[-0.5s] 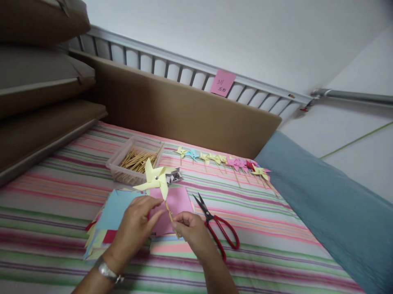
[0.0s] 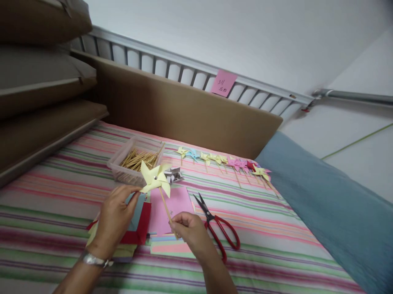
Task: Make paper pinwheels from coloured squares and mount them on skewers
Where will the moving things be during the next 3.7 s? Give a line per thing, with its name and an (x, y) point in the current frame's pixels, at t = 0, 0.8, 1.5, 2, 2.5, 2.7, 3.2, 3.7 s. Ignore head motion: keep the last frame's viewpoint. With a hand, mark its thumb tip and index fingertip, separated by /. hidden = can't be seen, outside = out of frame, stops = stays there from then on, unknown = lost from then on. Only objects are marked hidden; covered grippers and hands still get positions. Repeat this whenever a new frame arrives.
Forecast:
yellow paper pinwheel on a skewer: (156, 180) (150, 182) (146, 184) (152, 184) (146, 191) (148, 189) (152, 185) (144, 195)
left hand: (141, 192)/(143, 190) (147, 193)/(143, 188) (144, 191)/(143, 192) (136, 187)/(134, 178) (129, 188)/(135, 180) (131, 189)/(135, 188) (138, 189)/(139, 183) (139, 200)/(138, 201)
right hand: (170, 222)/(173, 227) (166, 227)/(168, 230) (162, 231)/(164, 234) (170, 225)/(172, 229) (171, 229)/(172, 233) (171, 227)/(173, 231) (173, 223)/(175, 228) (173, 231)/(174, 236)

